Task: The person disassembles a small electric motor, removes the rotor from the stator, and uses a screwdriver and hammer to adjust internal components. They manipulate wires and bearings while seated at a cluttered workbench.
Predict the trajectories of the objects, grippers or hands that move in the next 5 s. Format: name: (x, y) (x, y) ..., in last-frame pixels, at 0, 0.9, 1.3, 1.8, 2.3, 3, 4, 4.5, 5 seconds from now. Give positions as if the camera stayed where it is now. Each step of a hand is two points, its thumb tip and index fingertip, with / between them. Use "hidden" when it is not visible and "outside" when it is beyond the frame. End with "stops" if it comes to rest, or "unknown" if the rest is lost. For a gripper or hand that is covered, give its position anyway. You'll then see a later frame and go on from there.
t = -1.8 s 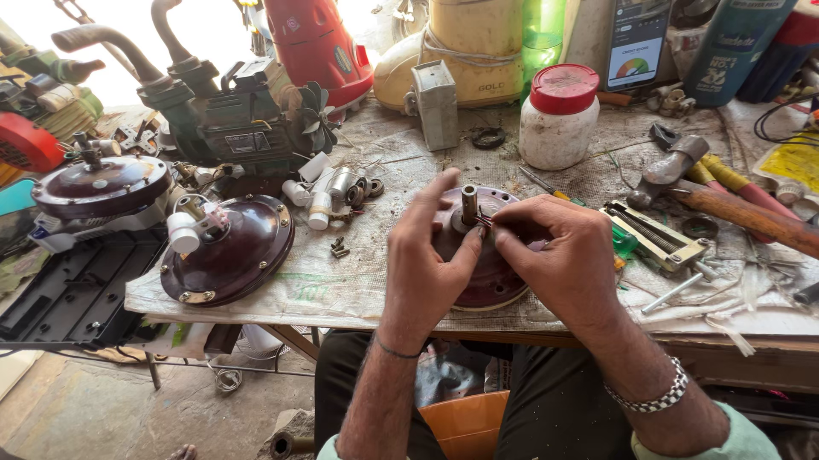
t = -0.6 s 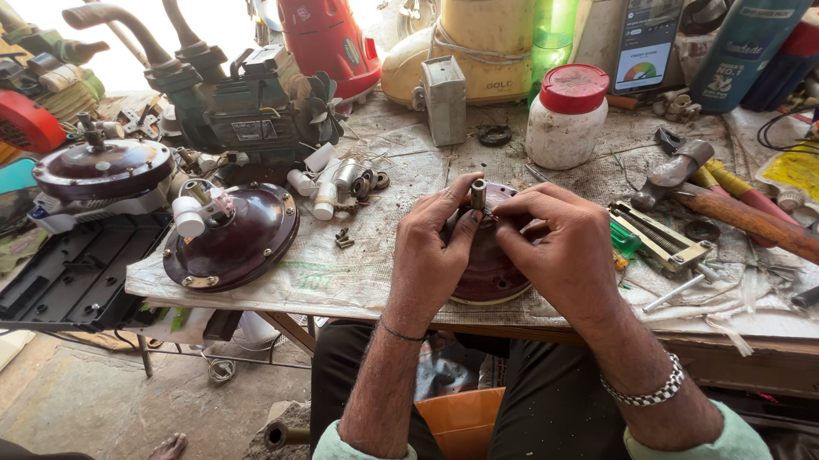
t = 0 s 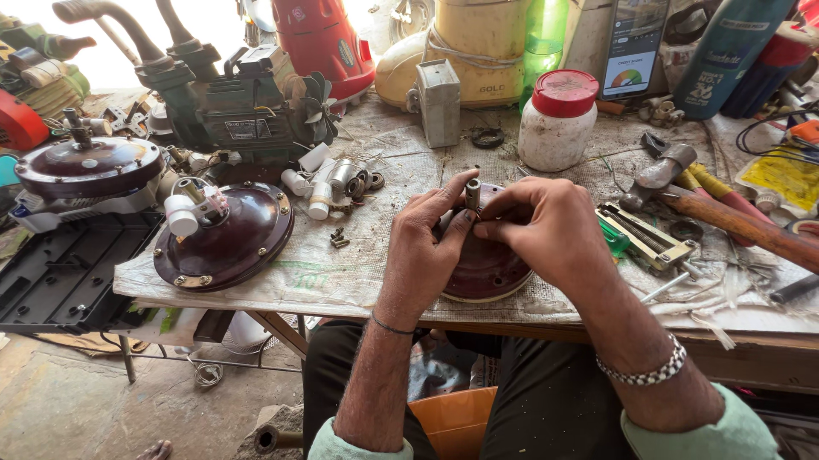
right hand: (485, 232)/(488, 211) (490, 214)/(498, 202) (494, 221)/(491, 202) (495, 217)/(492, 203) (489, 209)/(496, 196) (500, 218)/(494, 201) (501, 214)/(489, 196) (505, 210)/(501, 199) (499, 213)/(495, 196)

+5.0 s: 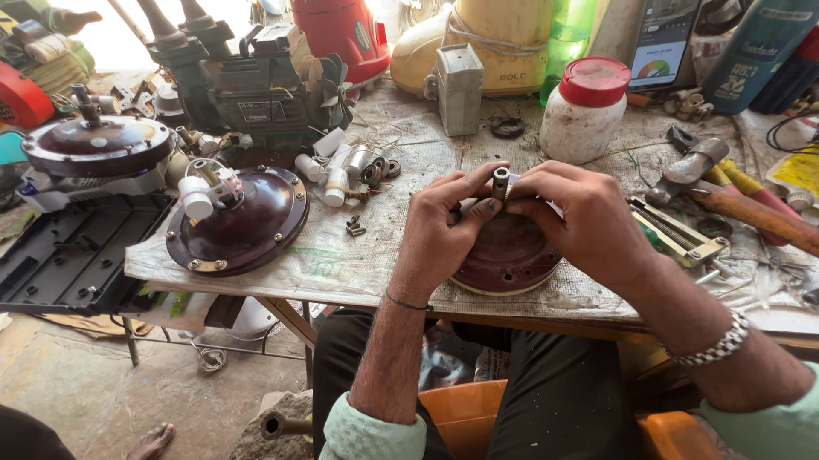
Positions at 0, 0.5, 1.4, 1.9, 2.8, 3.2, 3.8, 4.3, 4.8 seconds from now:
left hand: (497, 206)/(504, 160) (497, 205)/(507, 156) (497, 174)/(490, 178) (487, 173)/(484, 160) (495, 195)/(499, 178) (505, 196)/(507, 171) (503, 172)/(507, 162) (497, 163)/(504, 152) (502, 178)/(511, 165)
right hand: (518, 204)/(515, 187) (523, 194)/(524, 191) (508, 206)/(511, 194) (510, 209)/(511, 194) (527, 205)/(518, 193) (520, 206)/(531, 177) (516, 216)/(517, 196) (508, 212)/(512, 187) (501, 214)/(503, 196)

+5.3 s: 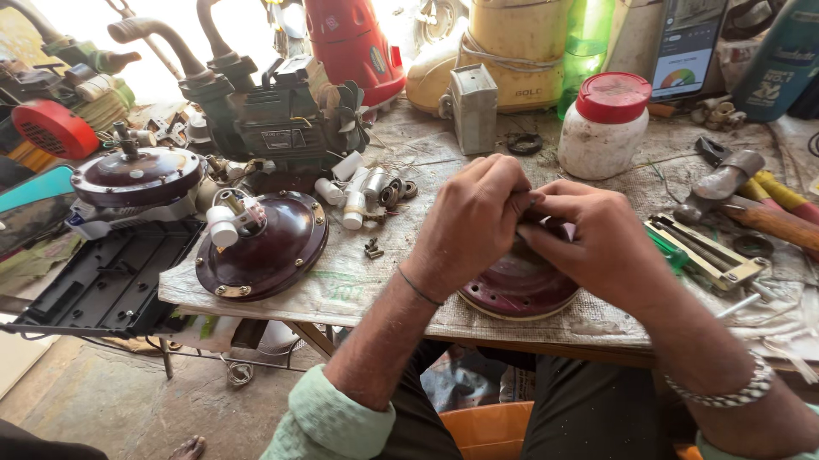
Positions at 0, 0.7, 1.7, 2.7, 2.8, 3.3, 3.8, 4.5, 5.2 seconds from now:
green-handled screwdriver: (663, 248) (663, 248) (663, 248) (663, 248) (663, 248) (663, 248) (632, 230) (608, 244) (533, 287)
orange-handled screwdriver: (653, 261) (653, 261) (653, 261) (653, 261) (653, 261) (653, 261) (653, 261) (648, 227) hidden
left hand: (528, 189)/(512, 192) (534, 184)/(515, 182) (526, 186)/(515, 179) (526, 261)/(417, 180) (535, 254)/(422, 179) (550, 224)/(433, 177) (523, 258)/(428, 178) (601, 286)/(559, 251) (463, 213)/(501, 221)
right hand: (524, 232)/(516, 210) (509, 232)/(517, 211) (525, 230)/(521, 206) (617, 289)/(626, 209) (561, 319)/(564, 196) (539, 319)/(536, 209) (604, 250)/(625, 222) (592, 249)/(615, 213) (617, 248)/(604, 205)

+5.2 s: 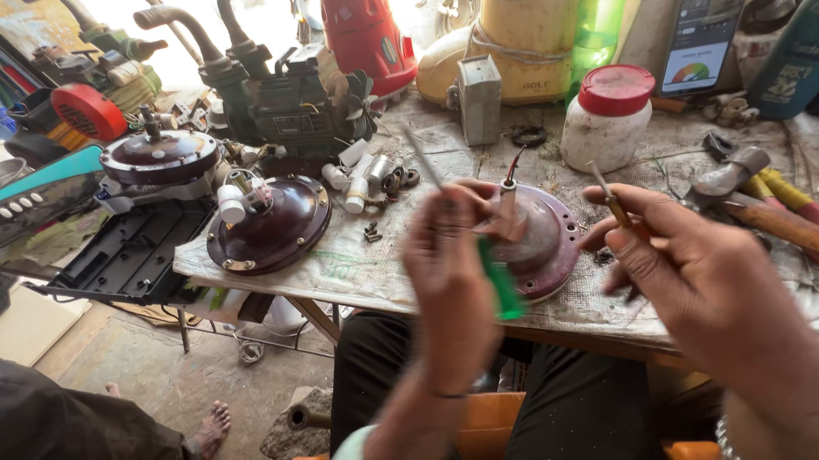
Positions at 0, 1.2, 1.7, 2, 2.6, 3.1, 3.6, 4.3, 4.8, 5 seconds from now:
maroon motor cover with shaft and copper-wound stator: (521, 238) (514, 238) (506, 236) (508, 238) (510, 239) (507, 241) (506, 238) (503, 237) (510, 237) (510, 236)
green-handled screwdriver: (482, 256) (332, 289) (323, 247) (320, 234) (328, 222) (387, 243) (330, 239) (391, 213) (442, 191) (442, 191)
orange-handled screwdriver: (619, 215) (618, 223) (604, 222) (599, 220) (599, 224) (613, 206) (601, 208) (582, 210) (620, 213) (619, 215)
left hand: (456, 199)/(493, 209) (412, 274)/(426, 267) (409, 252)/(418, 252) (403, 246)/(409, 250) (415, 244)/(412, 251) (393, 257)/(422, 249) (417, 249)/(420, 245) (410, 212)/(430, 194) (517, 255)/(474, 148) (559, 239)/(470, 159)
right hand: (609, 240)/(601, 199) (643, 234)/(612, 230) (638, 234)/(616, 224) (599, 242)/(589, 233) (613, 232)/(610, 224) (604, 221)/(599, 212) (598, 218)/(610, 213) (586, 227)/(587, 216) (639, 222)/(619, 181) (578, 292)/(579, 185)

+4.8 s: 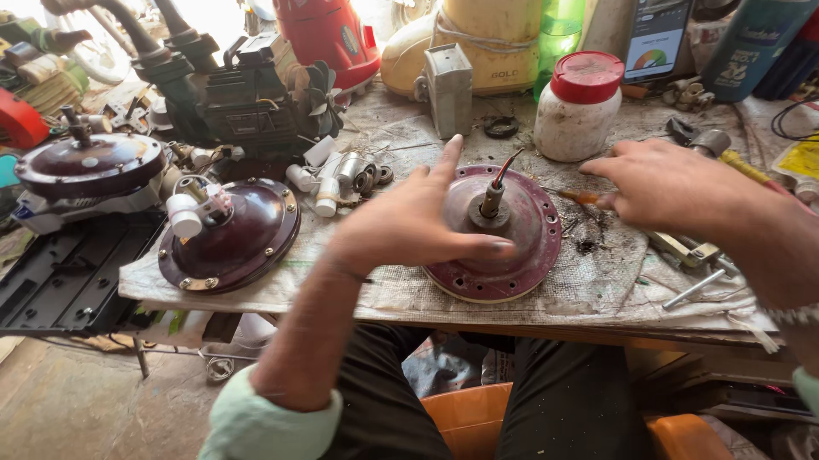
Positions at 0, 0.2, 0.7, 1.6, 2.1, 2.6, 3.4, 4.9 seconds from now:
maroon motor cover with shaft and copper-wound stator: (490, 230) (489, 229) (477, 198) (369, 261) (380, 268) (391, 263) hidden hidden
round motor base with rotor ring and bearing: hidden hidden (484, 264) (491, 238) (514, 198) (509, 190) (510, 202) (515, 201)
left hand: (499, 249)/(447, 140) (538, 230)/(442, 152) (452, 140)/(437, 172) (345, 223)/(389, 201) (347, 238)/(386, 209) (346, 234)/(379, 201) unknown
right hand: (608, 207)/(587, 168) (558, 280)/(552, 173) (531, 277)/(576, 127) (503, 303)/(515, 255) (519, 236)/(543, 209) (513, 234)/(532, 205) (543, 239)/(527, 219) (528, 216)/(519, 205)

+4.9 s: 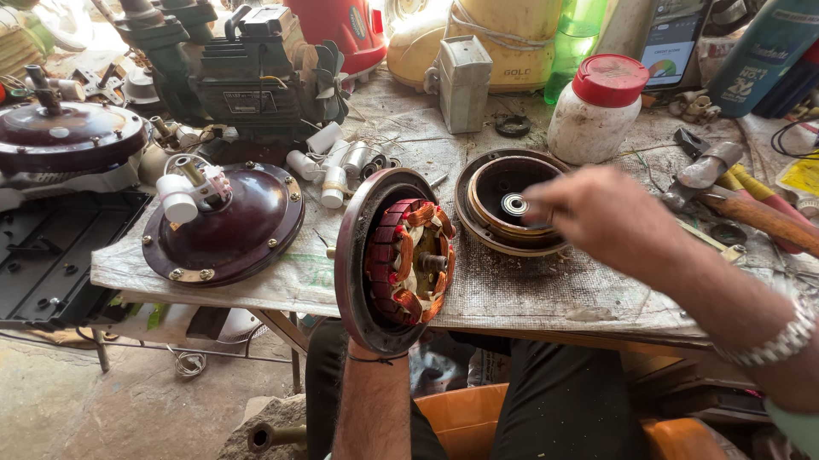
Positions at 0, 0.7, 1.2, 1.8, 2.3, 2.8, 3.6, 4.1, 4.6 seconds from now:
round motor base with rotor ring and bearing: (517, 202) (517, 202) (519, 202) (515, 200) (483, 165) (414, 146) stops
right hand: (533, 218)/(524, 206) (541, 197)/(525, 187) (524, 209)/(505, 188) (545, 263)/(519, 214) (499, 224)/(487, 170) (411, 195)/(406, 163) (421, 310)/(395, 189) (425, 266)/(410, 189) (427, 303)/(431, 181)

